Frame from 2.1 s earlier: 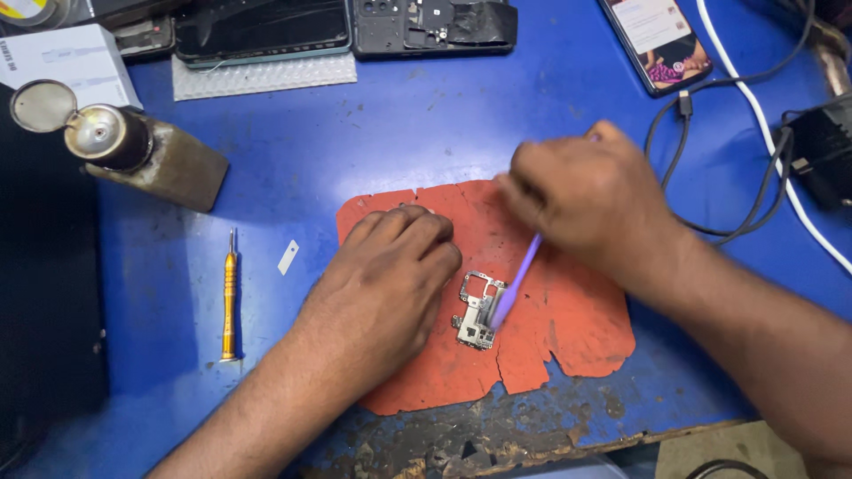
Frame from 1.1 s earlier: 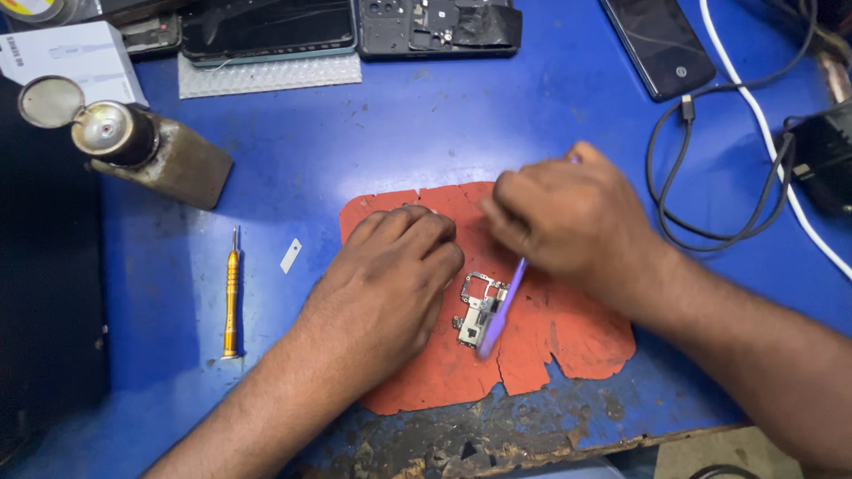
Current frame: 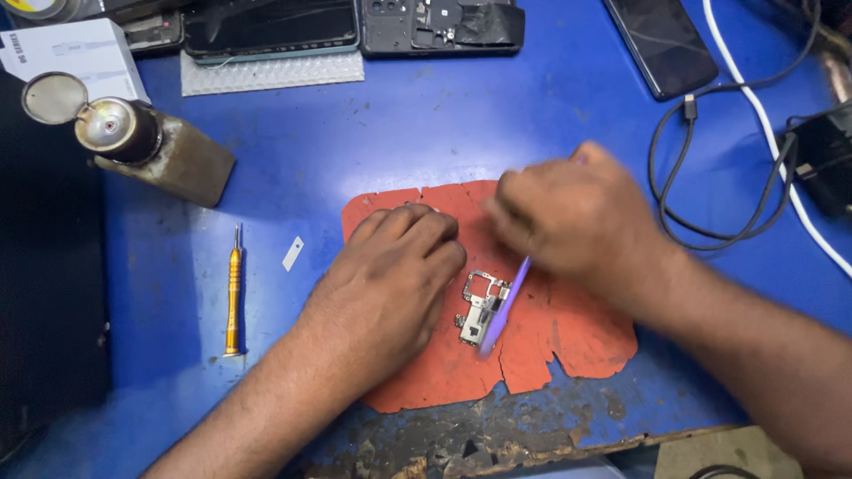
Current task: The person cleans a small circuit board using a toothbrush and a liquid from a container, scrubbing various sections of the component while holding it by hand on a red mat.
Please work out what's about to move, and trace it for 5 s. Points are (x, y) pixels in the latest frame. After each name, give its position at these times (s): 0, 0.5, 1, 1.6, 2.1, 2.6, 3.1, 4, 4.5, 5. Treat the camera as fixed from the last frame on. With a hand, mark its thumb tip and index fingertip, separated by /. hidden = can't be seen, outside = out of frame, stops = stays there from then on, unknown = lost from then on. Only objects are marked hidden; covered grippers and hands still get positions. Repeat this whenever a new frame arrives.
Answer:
purple toothbrush: (526, 263) (528, 272) (533, 259) (516, 261) (523, 249) (541, 236) (545, 228) (543, 228) (529, 224) (530, 244)
right hand: (490, 218)/(524, 213) (498, 217)/(532, 214) (503, 195)/(539, 197) (485, 198)/(518, 198) (493, 184)/(524, 185) (504, 177)/(540, 178) (505, 187)/(539, 188) (507, 165)/(542, 166) (491, 182)/(520, 182) (494, 205)/(524, 203)

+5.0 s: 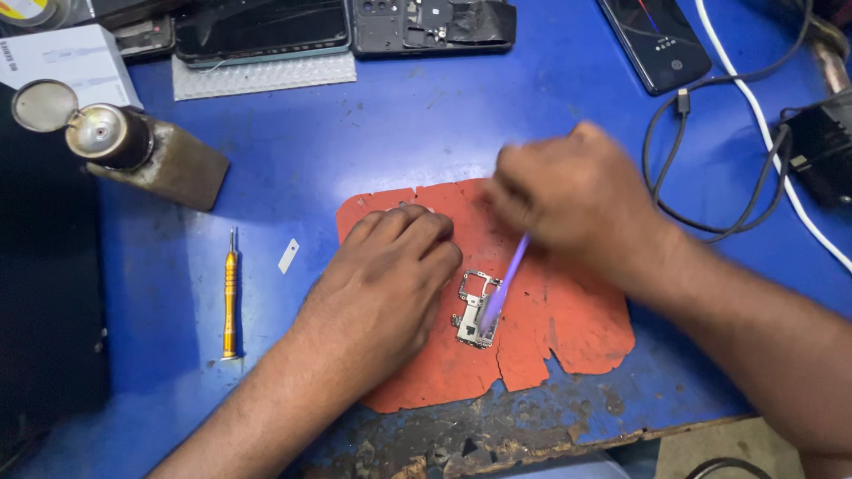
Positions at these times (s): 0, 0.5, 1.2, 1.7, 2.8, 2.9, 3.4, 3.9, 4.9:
purple toothbrush: (524, 242) (523, 259) (534, 242) (534, 220) (527, 224) (516, 257) (531, 246) (536, 235) (511, 273)
right hand: (488, 204)/(517, 201) (485, 214)/(521, 211) (501, 178)/(535, 178) (496, 170)/(531, 171) (490, 175)/(517, 176) (479, 202)/(512, 197) (495, 186)/(531, 187) (494, 191)/(527, 189) (476, 221)/(510, 218)

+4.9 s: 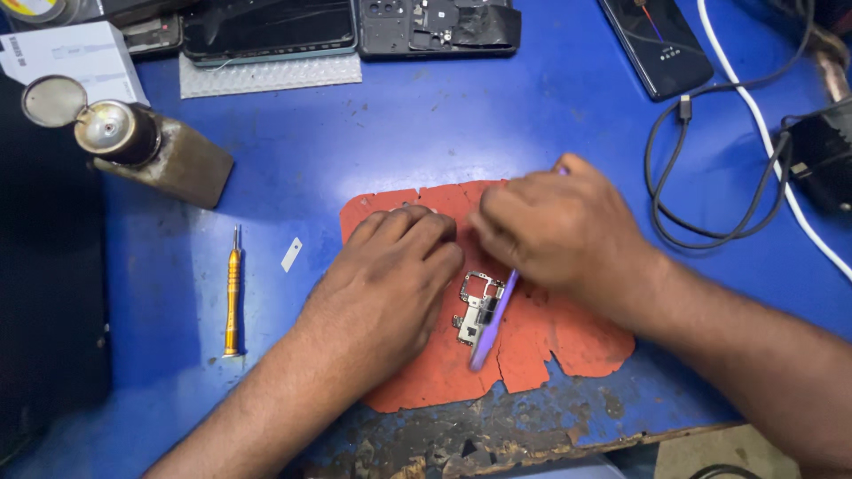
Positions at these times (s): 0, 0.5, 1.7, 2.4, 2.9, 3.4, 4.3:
purple toothbrush: (514, 275) (523, 247) (523, 269) (530, 245) (334, 92) (205, 93) (531, 257)
right hand: (480, 224)/(513, 221) (496, 178)/(530, 182) (491, 205)/(525, 207) (497, 210)/(529, 206) (394, 100)/(393, 72) (251, 90)/(249, 88) (539, 277)/(545, 246)

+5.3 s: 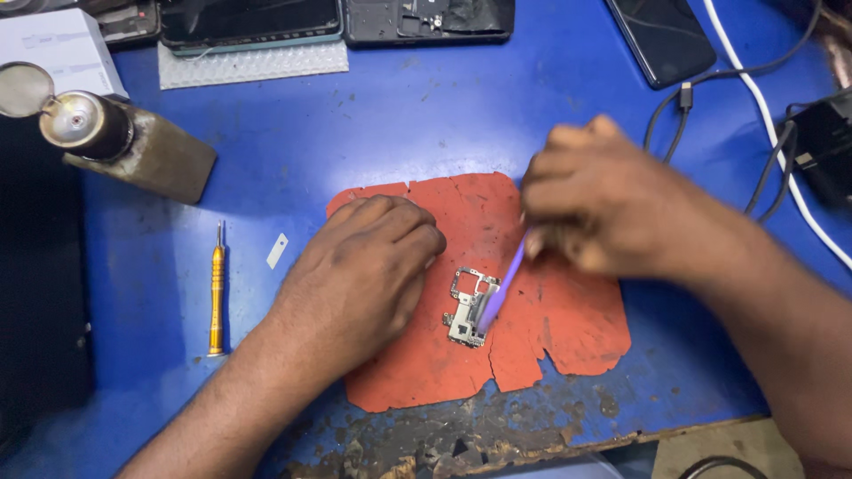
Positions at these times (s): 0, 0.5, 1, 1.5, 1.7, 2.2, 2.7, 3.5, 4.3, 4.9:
right hand: (544, 250)/(556, 231) (530, 242)/(547, 217) (529, 264)/(549, 246) (532, 255)/(539, 243) (546, 231)/(546, 221) (535, 233)/(544, 213) (536, 253)/(542, 244) (539, 258)/(550, 241) (550, 235)/(552, 223) (539, 244)/(558, 226)

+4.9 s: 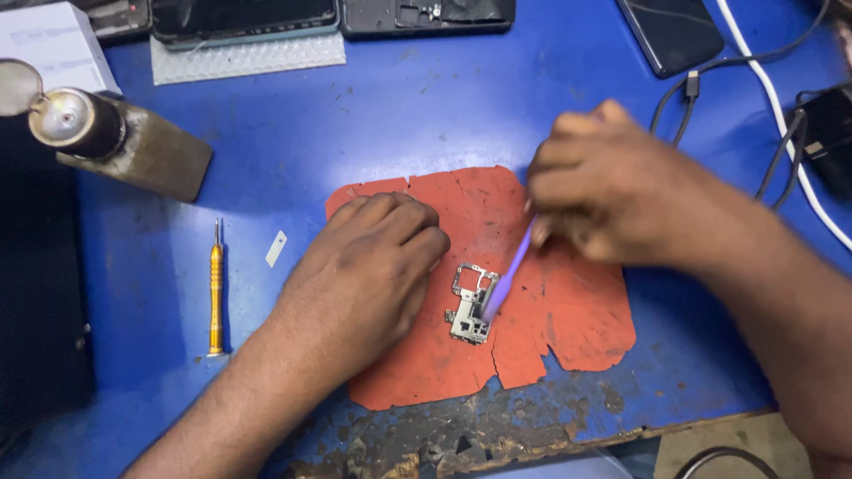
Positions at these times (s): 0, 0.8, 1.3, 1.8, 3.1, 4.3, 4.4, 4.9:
purple toothbrush: (528, 236) (524, 230) (516, 245) (511, 257) (529, 237) (526, 223) (512, 249) (522, 234)
right hand: (541, 240)/(561, 222) (539, 227)/(547, 212) (534, 251)/(553, 234) (546, 253)/(545, 247) (538, 240)/(545, 219) (559, 219)/(551, 213) (545, 243)/(536, 239) (550, 230)/(552, 223)

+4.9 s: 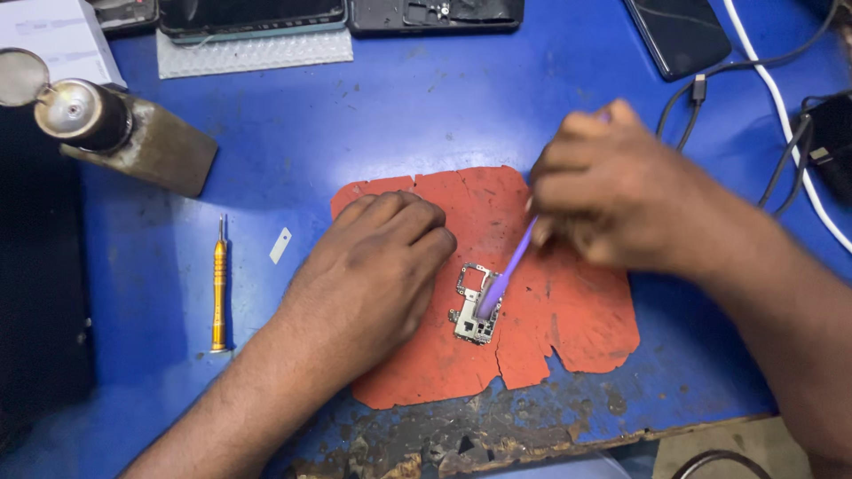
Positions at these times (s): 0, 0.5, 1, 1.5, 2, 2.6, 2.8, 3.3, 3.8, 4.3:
purple toothbrush: (528, 234) (534, 236) (525, 254) (527, 252) (537, 216) (531, 233) (529, 241) (522, 254) (524, 256) (540, 230)
right hand: (556, 231)/(558, 224) (557, 229)/(556, 222) (557, 250)/(557, 246) (561, 249)/(559, 242) (549, 216)/(554, 200) (556, 231)/(557, 224) (556, 236)/(549, 231) (554, 251)/(552, 250) (560, 254)/(541, 250) (568, 226)/(565, 215)

